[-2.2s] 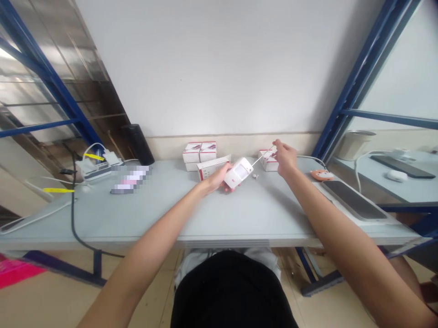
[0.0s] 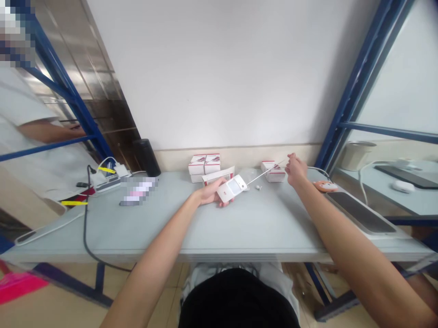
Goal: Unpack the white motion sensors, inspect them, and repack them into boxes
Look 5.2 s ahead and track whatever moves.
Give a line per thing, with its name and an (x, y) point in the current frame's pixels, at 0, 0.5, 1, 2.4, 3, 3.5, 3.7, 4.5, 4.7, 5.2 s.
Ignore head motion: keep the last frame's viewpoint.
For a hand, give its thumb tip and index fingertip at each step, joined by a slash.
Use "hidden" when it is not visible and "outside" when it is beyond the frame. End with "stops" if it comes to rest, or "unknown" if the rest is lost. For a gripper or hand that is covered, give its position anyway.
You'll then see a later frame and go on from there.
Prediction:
right hand: (292, 148)/(287, 156) (290, 151)/(287, 158) (291, 152)/(287, 158) (288, 153)/(286, 159) (288, 155)/(286, 160) stops

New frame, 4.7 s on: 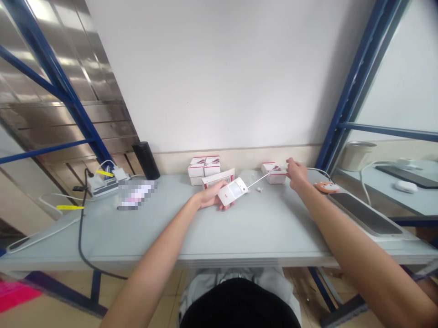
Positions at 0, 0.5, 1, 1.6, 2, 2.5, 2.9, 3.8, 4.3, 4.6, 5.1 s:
clear plastic bag: (250, 176) (250, 176) (250, 176) (250, 176) (250, 176) (250, 176) (247, 175) (258, 161) (249, 164) stops
left hand: (230, 184)/(236, 198) (230, 184)/(236, 198) (228, 185)/(237, 195) (227, 184)/(238, 190) (227, 182)/(237, 185) (227, 182)/(238, 189) (227, 181)/(237, 190) (226, 180)/(238, 186) (233, 182)/(246, 188) (234, 182)/(245, 179) (235, 180)/(237, 171)
right hand: (287, 158)/(286, 162) (287, 157)/(286, 162) (287, 155)/(288, 160) (274, 159)/(275, 166) (255, 171)/(258, 177) (247, 180)/(249, 186) (246, 179)/(242, 176) (264, 157)/(260, 163) (257, 161)/(247, 166) (256, 160)/(241, 171) (254, 162)/(242, 171)

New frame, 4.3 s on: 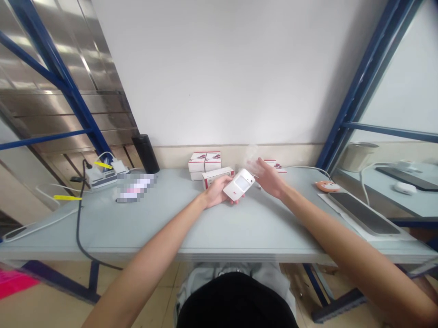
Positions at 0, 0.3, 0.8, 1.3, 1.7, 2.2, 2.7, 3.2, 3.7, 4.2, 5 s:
white motion sensor with antenna: (239, 185) (240, 185) (241, 185) (242, 184) (240, 180) (237, 180) (235, 180) (234, 180) (232, 177) (237, 180) (237, 182)
clear plastic bag: (250, 159) (250, 159) (250, 160) (251, 161) (251, 162) (244, 164) (240, 163) (236, 161) (234, 159) (240, 161) (237, 168)
left hand: (234, 178)/(246, 184) (235, 178)/(246, 175) (236, 176)/(238, 168) (237, 176)/(244, 168) (234, 173)/(240, 164) (234, 173)/(240, 166) (235, 173)/(237, 168) (234, 173)/(236, 170) (231, 171)/(231, 173) (237, 180)/(238, 172) (243, 183)/(238, 172)
right hand: (258, 157)/(248, 162) (258, 156)/(242, 167) (256, 158)/(243, 167) (260, 158)/(246, 166) (255, 157)/(247, 165) (246, 164)/(241, 174) (243, 169)/(251, 165) (243, 171)/(241, 171) (242, 171)/(241, 172) (243, 170)/(241, 170) (241, 181)/(239, 173)

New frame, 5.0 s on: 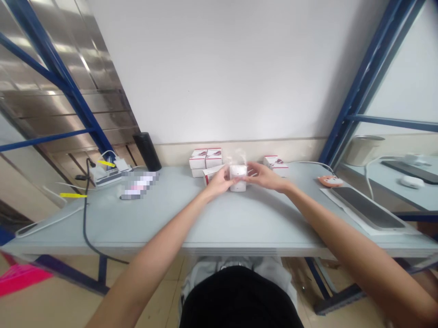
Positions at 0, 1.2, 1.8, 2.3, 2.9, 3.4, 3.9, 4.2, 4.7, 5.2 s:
white motion sensor with antenna: (238, 178) (238, 176) (238, 176) (234, 167) (227, 163) (232, 162) (242, 163) (243, 166) (242, 172) (239, 171)
clear plastic bag: (237, 163) (240, 172) (239, 173) (234, 165) (227, 163) (231, 163) (240, 163) (241, 166) (241, 172) (239, 171)
left hand: (244, 178)/(239, 168) (243, 194)/(241, 178) (244, 183)/(242, 171) (236, 165)/(235, 162) (228, 158)/(224, 156) (235, 165)/(222, 148) (234, 172)/(231, 157) (241, 176)/(234, 161) (241, 181)/(241, 162) (237, 167)/(237, 172)
right hand: (242, 177)/(240, 168) (241, 187)/(240, 181) (240, 190)/(240, 181) (239, 182)/(237, 179) (237, 178)/(237, 178) (247, 160)/(247, 168) (252, 157)/(256, 165) (252, 162)/(255, 166) (251, 169)/(252, 170) (253, 164)/(256, 170)

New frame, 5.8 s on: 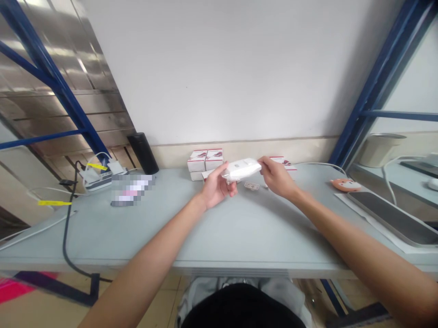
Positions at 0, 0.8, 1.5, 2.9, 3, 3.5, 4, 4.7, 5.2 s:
white motion sensor with antenna: (243, 169) (244, 162) (234, 169) (253, 155) (257, 152) (256, 154) (256, 147) (243, 153) (241, 160)
clear plastic bag: (243, 169) (244, 162) (234, 169) (253, 154) (257, 151) (256, 153) (256, 146) (243, 151) (241, 158)
open white and red cardboard box: (211, 175) (211, 175) hidden (227, 176) (226, 176) (226, 169) (236, 171) (237, 184) (239, 189)
left hand: (230, 162)/(239, 173) (236, 161)/(240, 171) (223, 156)/(231, 168) (224, 177)/(226, 169) (224, 176)/(222, 172) (228, 170)/(225, 156) (240, 175)/(234, 151) (239, 173)/(225, 146) (240, 174)/(227, 149)
right hand: (260, 165)/(261, 171) (261, 160)/(263, 169) (251, 168)/(254, 166) (256, 160)/(258, 147) (258, 158)/(262, 147) (252, 164)/(265, 146) (251, 166)/(264, 139) (250, 169)/(248, 147) (251, 168)/(251, 147)

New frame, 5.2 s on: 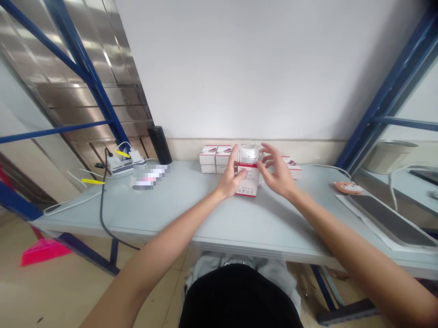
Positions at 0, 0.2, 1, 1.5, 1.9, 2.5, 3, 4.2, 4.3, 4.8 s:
clear plastic bag: (249, 154) (249, 155) (250, 161) (250, 163) hidden hidden hidden hidden hidden hidden
small white mounting bracket: hidden hidden hidden hidden hidden hidden hidden (251, 157) (242, 155) (244, 158)
left hand: (248, 169)/(237, 146) (246, 170)/(242, 150) (248, 167)/(249, 151) (249, 167)/(253, 153) (249, 166)/(251, 159) (249, 165)/(248, 169) (248, 165)/(250, 154) (251, 168)/(239, 163) stops
right hand: (258, 163)/(259, 145) (258, 164)/(256, 153) (258, 163)/(257, 155) (259, 162)/(250, 159) (255, 161)/(249, 162) (255, 163)/(251, 162) (272, 156)/(266, 155) (257, 159)/(251, 156) (248, 158)/(244, 157) (248, 154)/(245, 153)

